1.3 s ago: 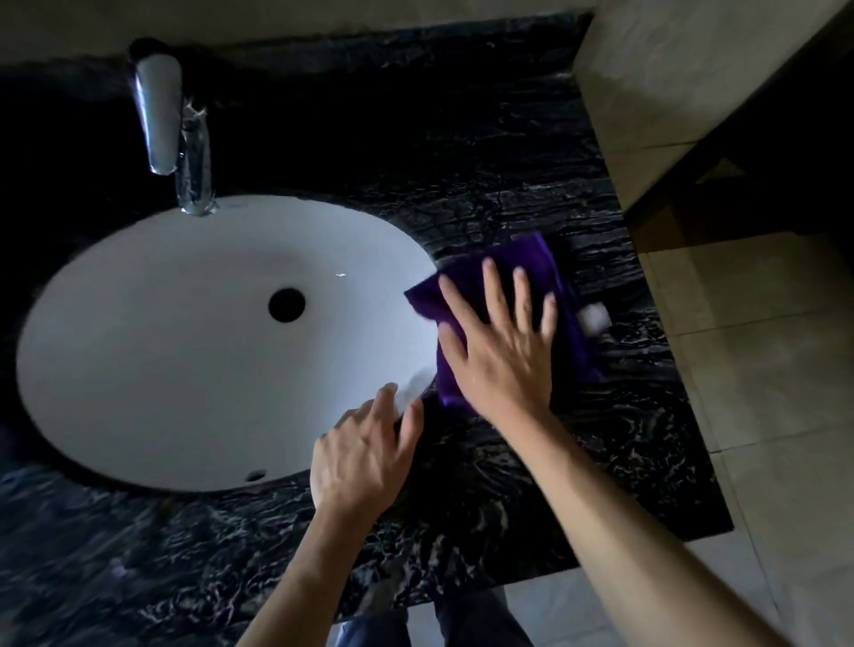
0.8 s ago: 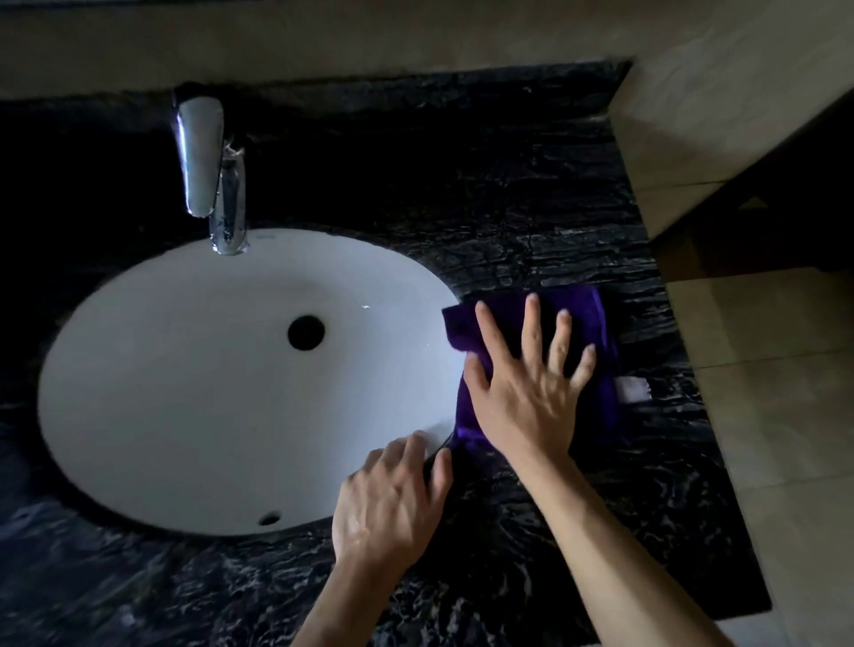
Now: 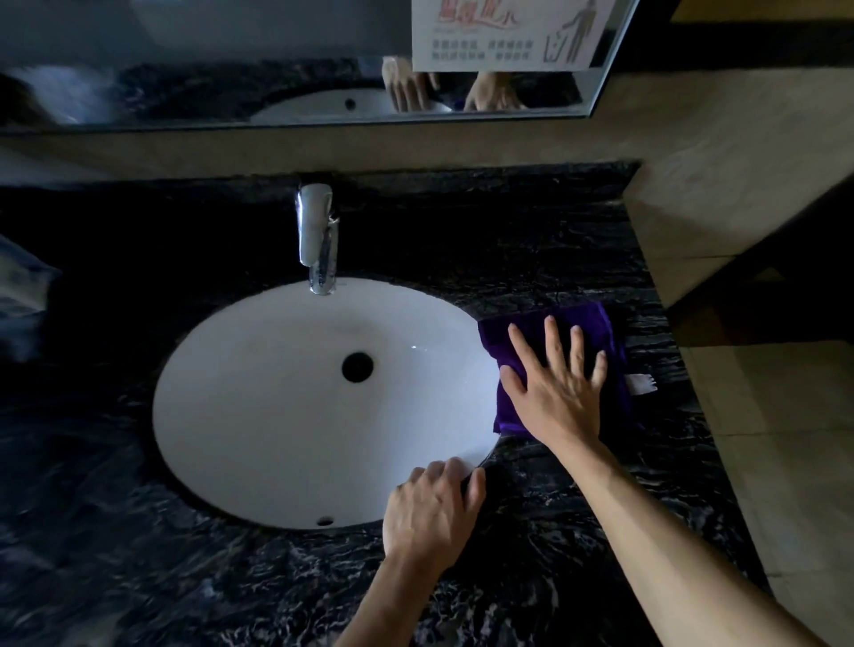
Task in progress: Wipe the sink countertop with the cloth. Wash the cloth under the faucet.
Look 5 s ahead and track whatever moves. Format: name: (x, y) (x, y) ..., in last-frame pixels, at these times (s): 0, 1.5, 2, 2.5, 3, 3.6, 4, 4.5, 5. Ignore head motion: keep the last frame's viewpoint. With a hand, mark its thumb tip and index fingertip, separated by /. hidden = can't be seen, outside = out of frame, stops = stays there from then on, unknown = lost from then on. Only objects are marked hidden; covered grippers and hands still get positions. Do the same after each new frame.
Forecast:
purple cloth: (552, 370) (555, 369) (551, 368) (354, 391) (325, 362) (365, 323) (344, 320) (296, 334) (375, 317)
chrome faucet handle: (314, 221) (310, 211) stops
left hand: (477, 469)/(460, 482) (311, 251)/(326, 261) (346, 376)/(360, 378) (324, 351)/(346, 387) (292, 349)/(304, 354) (330, 341)/(331, 308) (311, 317)/(307, 318) (269, 332)/(276, 330) (335, 315)/(342, 306)
right hand: (506, 370)/(517, 328) (509, 380)/(521, 333) (513, 398)/(526, 339) (370, 355)/(341, 356) (376, 342)/(372, 337) (410, 337)/(404, 307) (387, 308)/(392, 310) (332, 323)/(335, 327) (418, 299)/(418, 297)

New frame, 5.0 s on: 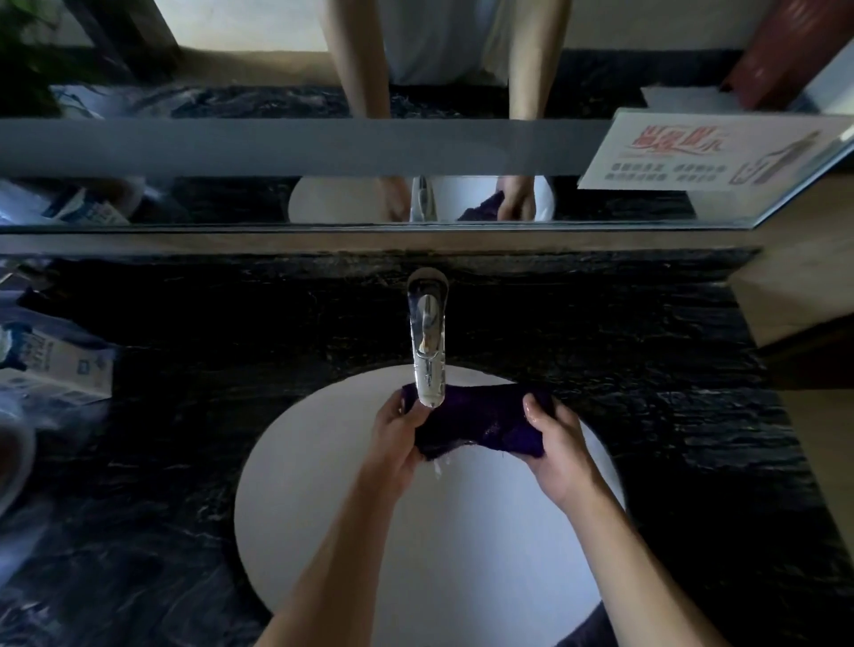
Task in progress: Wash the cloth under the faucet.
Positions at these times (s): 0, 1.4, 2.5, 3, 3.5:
purple cloth: (478, 419) (410, 429) (406, 427) (409, 431) (412, 435)
left hand: (427, 410)/(433, 397) (382, 407)/(387, 415) (360, 412)/(375, 411) unknown
right hand: (521, 397)/(515, 389) (441, 386)/(427, 398) (447, 401)/(434, 404) unknown

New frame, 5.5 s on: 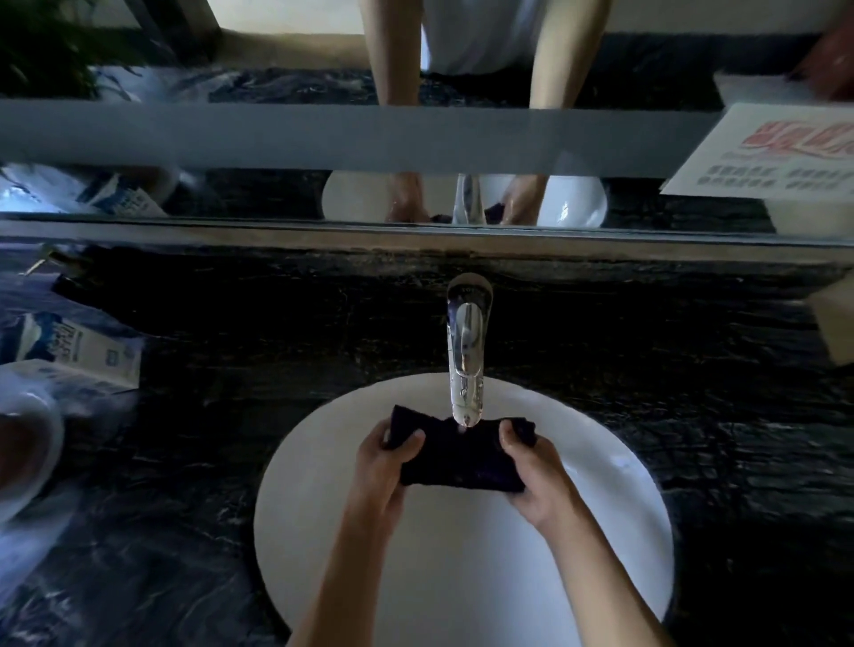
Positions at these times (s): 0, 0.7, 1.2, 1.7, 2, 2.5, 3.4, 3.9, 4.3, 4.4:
purple cloth: (460, 454) (431, 438) (464, 446) (447, 440) (464, 441) (481, 446) (446, 432) (449, 432) (441, 459) (430, 467)
left hand: (422, 432)/(422, 428) (388, 415)/(397, 411) (450, 402)/(458, 420) (413, 415)/(416, 415) (400, 420)/(423, 425) (434, 424)/(480, 413) (432, 412)/(466, 401) (419, 406)/(452, 401) (414, 442)/(442, 428) (409, 450)/(430, 438)
right hand: (498, 426)/(483, 430) (465, 420)/(457, 419) (435, 430)/(453, 424) (482, 394)/(466, 411) (485, 428)/(475, 417) (506, 424)/(485, 420) (461, 350)/(457, 382) (511, 377)/(502, 402) (489, 445)/(454, 436) (482, 460)/(463, 447)

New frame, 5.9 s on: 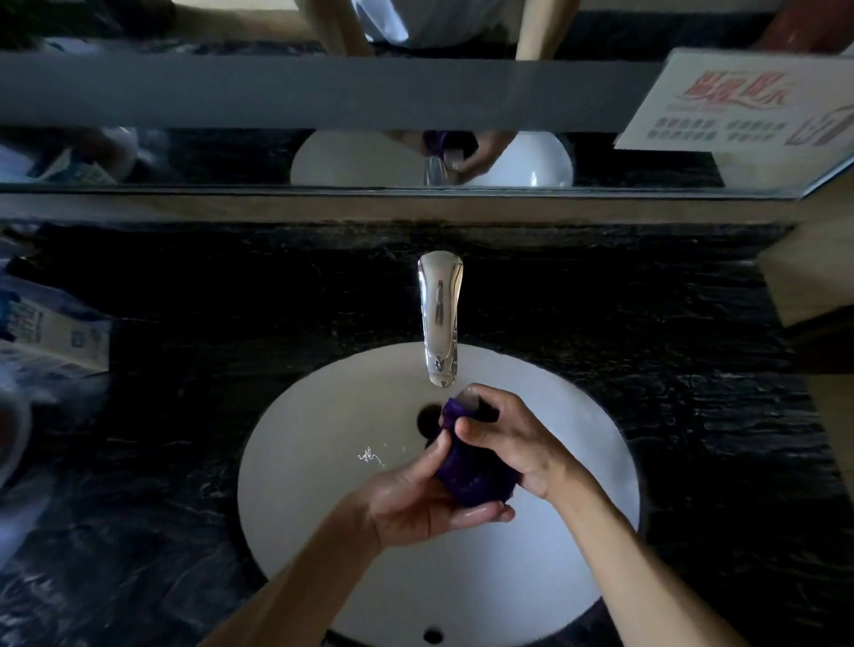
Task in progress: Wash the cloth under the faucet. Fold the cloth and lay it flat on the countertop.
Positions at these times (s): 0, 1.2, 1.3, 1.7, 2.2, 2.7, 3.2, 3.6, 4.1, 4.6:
purple cloth: (474, 456) (455, 457) (463, 466) (455, 476) (443, 492) (476, 513) (809, 613) (822, 603) outside (820, 527)
left hand: (466, 434)/(500, 451) (493, 492)/(482, 482) (480, 479)/(476, 476) (482, 484)/(483, 466) (437, 505)/(442, 470) (437, 500)/(445, 471) (702, 606)/(669, 530) (729, 604)/(717, 576) (833, 614)/(783, 546) (684, 470)/(683, 485)
right hand: (442, 424)/(455, 427) (445, 423)/(436, 439) (455, 420)/(447, 432) (455, 430)/(448, 428) (464, 442)/(440, 426) (514, 495)/(505, 509) outside (830, 563)/(847, 556) outside (838, 436)/(851, 445)

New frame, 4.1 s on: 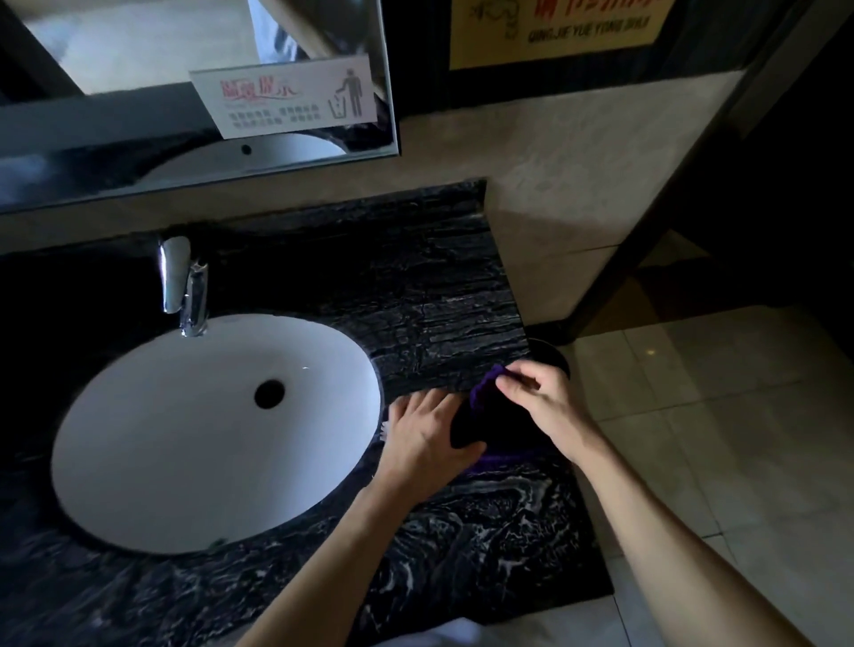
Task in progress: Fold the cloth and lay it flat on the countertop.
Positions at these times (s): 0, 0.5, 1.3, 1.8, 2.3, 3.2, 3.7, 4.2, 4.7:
purple cloth: (480, 424) (470, 384) (443, 291) (441, 286) (450, 322) (458, 392) (459, 395) stops
left hand: (476, 443)/(458, 407) (398, 371)/(391, 380) (389, 302)/(387, 300) (451, 329)/(456, 344) (412, 365)/(407, 366) (452, 439)/(441, 413) (452, 412)/(431, 375) (430, 347)/(407, 319) (425, 311)/(410, 286)
right hand: (496, 380)/(496, 379) (505, 322)/(509, 326) (500, 290)/(508, 309) (489, 321)/(496, 322) (520, 381)/(531, 380) (493, 416)/(501, 393) (478, 406)/(489, 367) (475, 345)/(491, 313) (460, 307)/(469, 281)

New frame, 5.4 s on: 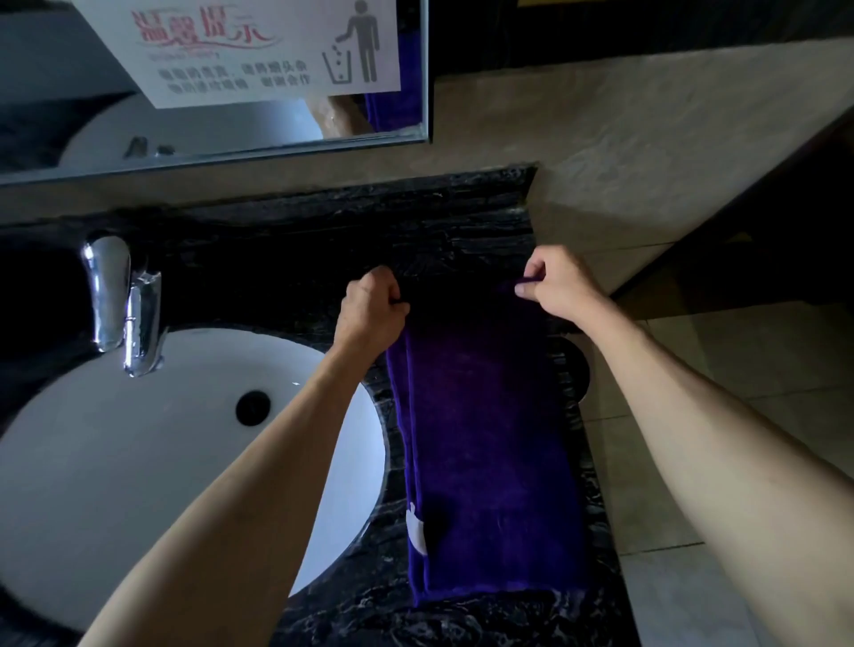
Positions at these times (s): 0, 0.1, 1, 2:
purple cloth: (484, 440) (480, 417) (482, 464) (481, 462)
left hand: (402, 310)/(394, 299) (396, 288)/(392, 271) (420, 540)/(422, 530) (466, 447)/(445, 399)
right hand: (518, 291)/(526, 282) (520, 273)/(524, 264) (584, 517)/(570, 513) (491, 445)/(504, 393)

